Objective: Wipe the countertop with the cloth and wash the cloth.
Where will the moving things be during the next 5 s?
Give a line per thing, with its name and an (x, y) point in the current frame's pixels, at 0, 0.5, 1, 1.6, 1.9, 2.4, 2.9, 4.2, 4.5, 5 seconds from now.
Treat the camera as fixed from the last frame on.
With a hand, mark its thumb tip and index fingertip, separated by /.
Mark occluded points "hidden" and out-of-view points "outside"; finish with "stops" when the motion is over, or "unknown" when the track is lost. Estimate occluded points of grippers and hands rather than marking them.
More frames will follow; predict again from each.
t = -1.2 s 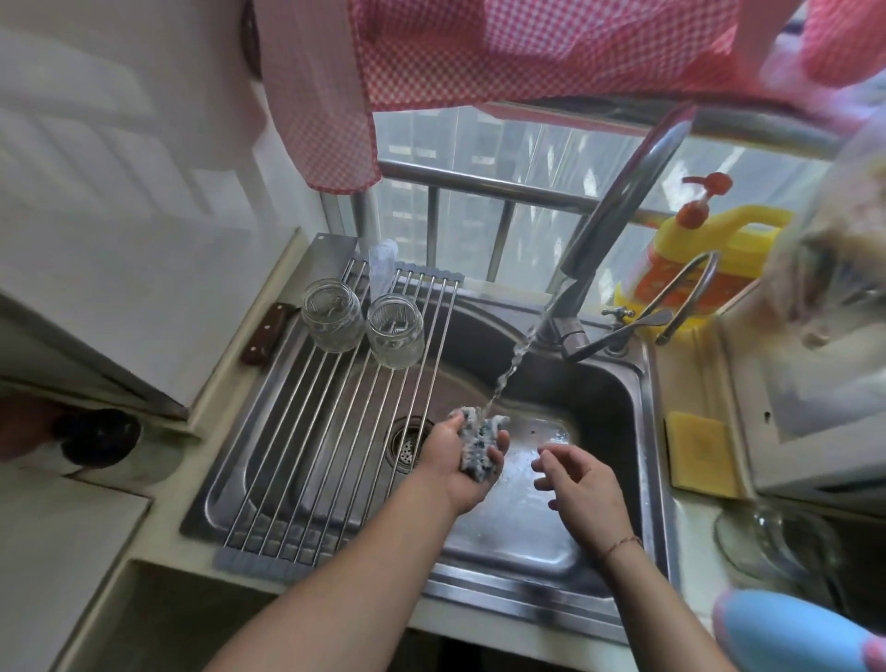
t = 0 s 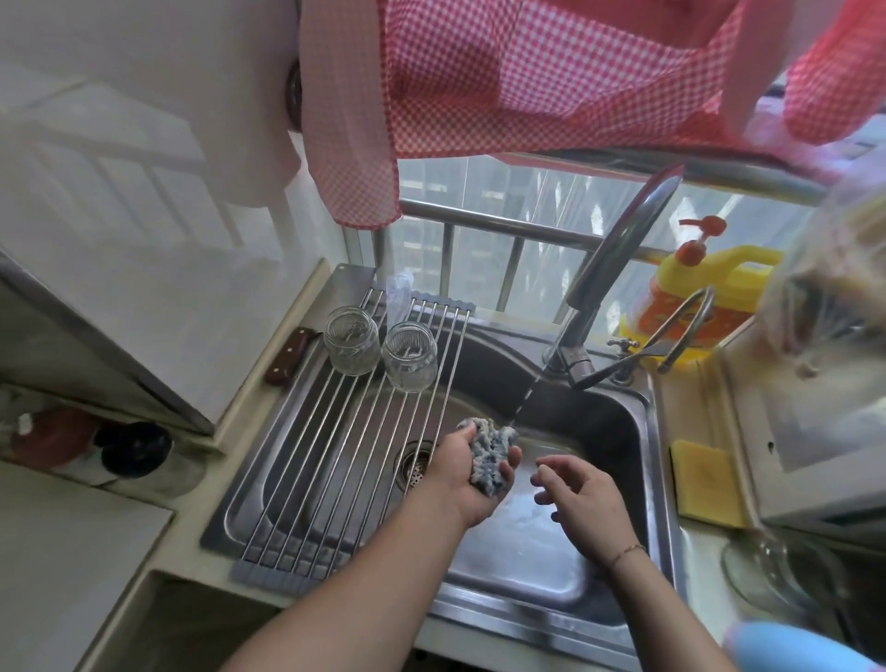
gray and white striped knitted cloth: (487, 454) (496, 506) (503, 506) (510, 506) (513, 506) (553, 531) hidden (390, 472) (351, 503) (408, 519)
left hand: (479, 427)/(512, 437) (517, 482)/(523, 509) (508, 509)/(522, 532) (520, 492)/(511, 498) (519, 499)/(510, 489) (538, 530)/(543, 558) (544, 442)/(512, 464) (362, 435)/(384, 442) (312, 361)/(390, 382) (377, 479)/(387, 433)
right hand: (541, 469)/(535, 466) (510, 495)/(495, 471) (508, 467)/(508, 502) (497, 487)/(510, 503) (524, 464)/(506, 486) (541, 496)/(547, 513) (521, 460)/(524, 475) (364, 514)/(400, 506) (339, 571)/(362, 534) (410, 486)/(423, 471)

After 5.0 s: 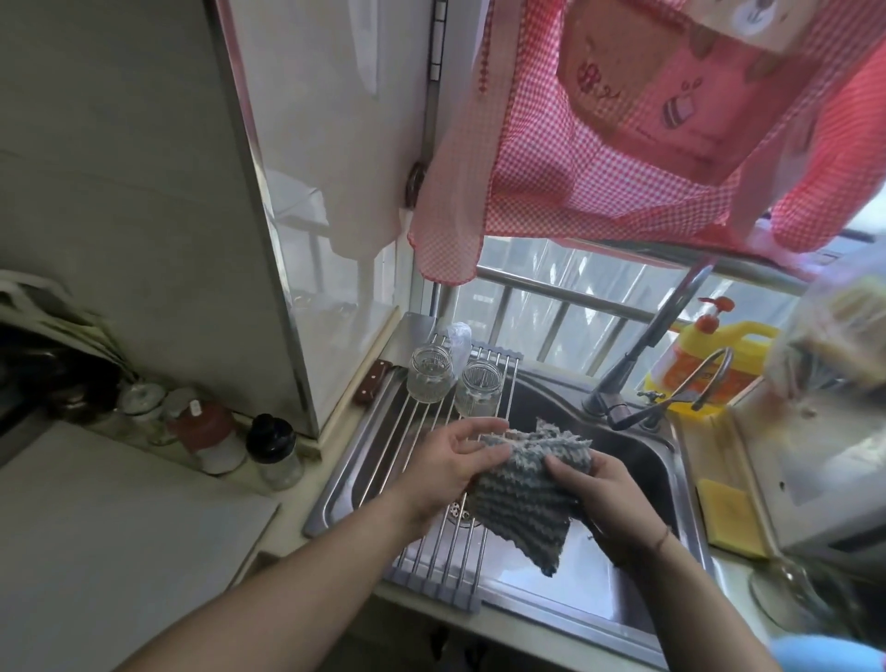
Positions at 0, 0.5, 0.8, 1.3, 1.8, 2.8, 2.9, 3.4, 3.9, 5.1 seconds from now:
gray and white striped knitted cloth: (529, 488) (531, 450) (543, 452) (521, 511) (455, 435) (440, 477) (448, 470) (477, 382) (439, 474) (439, 486)
left hand: (508, 455)/(510, 425) (532, 459)/(520, 457) (531, 451)/(529, 455) (472, 459)/(461, 451) (412, 424)/(386, 380) (363, 478)/(357, 489) (364, 470)/(360, 487) (396, 328)/(397, 330) (346, 479)/(351, 486) (401, 439)/(385, 433)
right hand: (539, 457)/(531, 459) (547, 466)/(524, 460) (553, 438)/(536, 460) (578, 476)/(550, 485) (492, 442)/(482, 401) (495, 557)/(496, 563) (517, 535)/(514, 544) (557, 379)/(550, 390) (509, 557)/(516, 557) (475, 531)/(485, 546)

